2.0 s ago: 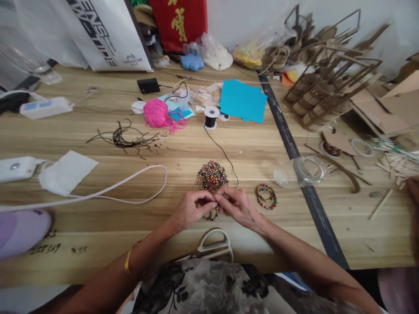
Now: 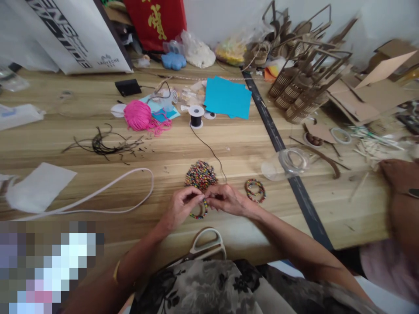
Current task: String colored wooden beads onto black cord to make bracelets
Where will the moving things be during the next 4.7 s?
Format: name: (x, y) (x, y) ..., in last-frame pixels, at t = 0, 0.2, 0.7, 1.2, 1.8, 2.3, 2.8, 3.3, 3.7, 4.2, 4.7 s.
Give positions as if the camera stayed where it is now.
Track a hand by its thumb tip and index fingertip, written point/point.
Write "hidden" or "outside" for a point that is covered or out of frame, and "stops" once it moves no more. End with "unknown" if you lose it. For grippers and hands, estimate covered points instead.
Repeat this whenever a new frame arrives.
multicolored bead bracelet: (199, 209) (198, 210) (200, 210) (195, 217) (196, 221) (196, 215) stops
black cord from the spool: (213, 154) (214, 155) (212, 154) (212, 153) (207, 153) stops
left hand: (205, 198)/(203, 201) (204, 197)/(202, 202) (203, 198)/(201, 204) (202, 204)/(199, 207) (204, 208)/(199, 213) (202, 201)/(198, 208) (201, 201)/(198, 209) (201, 206)/(197, 209) (200, 205)/(200, 207) stops
right hand: (207, 202)/(205, 205) (208, 202)/(206, 204) (207, 201)/(207, 206) (209, 202)/(208, 204) (209, 201)/(206, 202) (204, 201)/(203, 203) (203, 207)/(202, 209) (203, 210)/(200, 212) (202, 208)/(204, 206) (201, 206)/(204, 204) (201, 204)/(202, 202)

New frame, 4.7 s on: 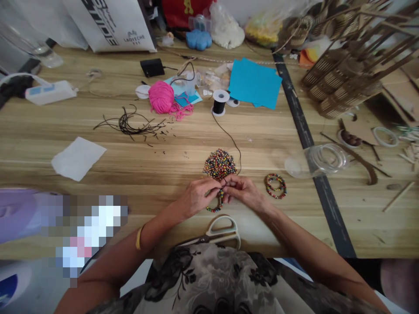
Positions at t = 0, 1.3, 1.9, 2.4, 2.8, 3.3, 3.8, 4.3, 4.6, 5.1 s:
smartphone with lit screen: (92, 235) (92, 235) (92, 235) (92, 235) (92, 235) (90, 236) (103, 221) (113, 209) (116, 201) (112, 204)
left hand: (219, 189)/(221, 192) (218, 189)/(220, 191) (221, 190)/(215, 194) (221, 190)/(214, 194) (220, 208)/(220, 207) (119, 239)/(100, 240) unknown
right hand: (222, 190)/(221, 189) (223, 189)/(223, 192) (226, 194)/(229, 199) (227, 197)/(226, 193) (224, 200)/(226, 203) (223, 201)/(224, 203) stops

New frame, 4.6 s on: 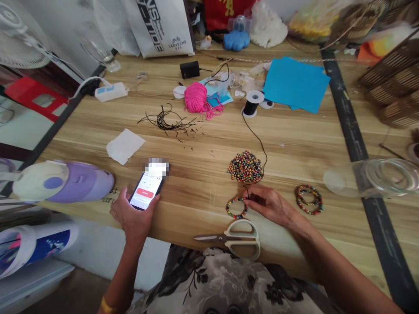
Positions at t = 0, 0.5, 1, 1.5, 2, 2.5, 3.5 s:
multicolored bead bracelet: (236, 208) (236, 208) (239, 202) (237, 196) (237, 195) stops
black cord from the spool: (260, 142) (259, 141) (258, 140) (260, 139) (262, 140) (263, 139) (271, 141)
left hand: (158, 196)/(124, 186) (235, 201)/(234, 191) (253, 200)/(247, 191) (249, 191)/(246, 190) (246, 190)/(243, 189) (248, 187)/(243, 189) (250, 190)/(242, 189)
right hand: (245, 202)/(245, 205) (244, 201)/(245, 203) (249, 196)/(248, 198) (251, 190)/(250, 188) (248, 194)/(249, 188) (246, 191)/(247, 188) (250, 191)/(247, 192)

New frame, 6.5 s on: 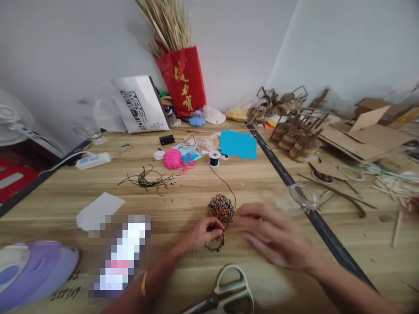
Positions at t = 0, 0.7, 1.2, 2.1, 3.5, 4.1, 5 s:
multicolored bead bracelet: (215, 242) (215, 241) (216, 240) (211, 228) (211, 238) (212, 239) (214, 234)
white-handled scissors: (223, 297) (223, 297) (223, 297) (227, 298) (228, 222) stops
left hand: (226, 233)/(222, 232) (225, 228)/(220, 233) (227, 234)/(222, 230) (217, 216)/(214, 218) (224, 230)/(220, 230) (226, 230)/(223, 230) (223, 226)/(223, 226)
right hand: (238, 237)/(225, 226) (227, 229)/(225, 232) (228, 228)/(223, 229) (240, 297)/(228, 286) (225, 227)/(220, 215) (225, 227)/(220, 216) (229, 224)/(224, 213)

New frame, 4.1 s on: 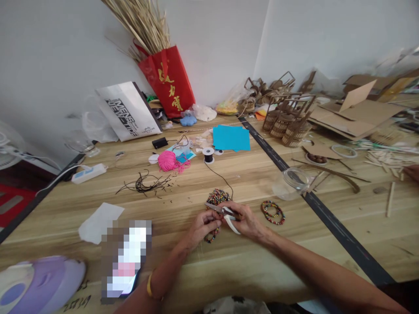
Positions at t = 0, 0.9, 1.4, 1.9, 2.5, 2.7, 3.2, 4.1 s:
multicolored bead bracelet: (211, 233) (213, 228) (215, 230) (209, 221) (206, 218) (206, 220) (210, 225) (208, 227)
white-handled scissors: (226, 215) (226, 213) (226, 214) (235, 212) (240, 217) (238, 216) (234, 219) (234, 222)
left hand: (224, 222)/(222, 223) (220, 219)/(221, 219) (223, 222)/(219, 221) (214, 211)/(211, 210) (208, 206)/(206, 206) (210, 208)/(208, 208) (215, 214)/(214, 213) (214, 217)/(213, 216)
right hand: (223, 220)/(217, 210) (227, 217)/(220, 207) (227, 218)/(220, 207) (235, 222)/(227, 206) (238, 227)/(237, 221) (235, 225)/(234, 219) (231, 228)/(227, 217) (230, 230)/(228, 224)

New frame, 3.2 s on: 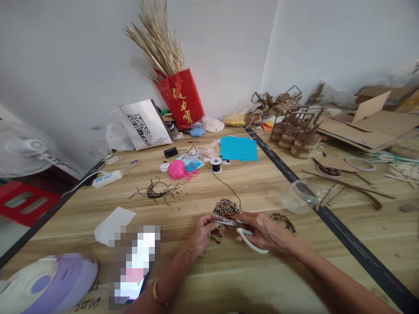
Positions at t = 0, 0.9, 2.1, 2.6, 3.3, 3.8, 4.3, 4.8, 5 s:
multicolored bead bracelet: (217, 234) (215, 236) (202, 213) (205, 215) (203, 215) (206, 217) (225, 232) (277, 225) (278, 216)
white-handled scissors: (241, 229) (242, 232) (235, 264) (235, 268) stops
black cord from the spool: (232, 189) (232, 189) (232, 189) (232, 189) (231, 193) (232, 198) (236, 200) stops
left hand: (222, 223)/(221, 222) (221, 226)/(220, 225) (202, 207)/(202, 204) (206, 210)/(206, 207) (204, 210)/(204, 206) (205, 212)/(205, 209) (227, 233)/(225, 230) (229, 232)/(228, 235) (229, 231)/(227, 234)
right hand: (238, 239)/(234, 227) (237, 241)/(235, 234) (243, 265)/(234, 260) (237, 251)/(235, 253) (233, 223)/(232, 226) (248, 203)/(247, 202) (228, 236)/(226, 230) (268, 218)/(267, 217) (286, 212)/(286, 212)

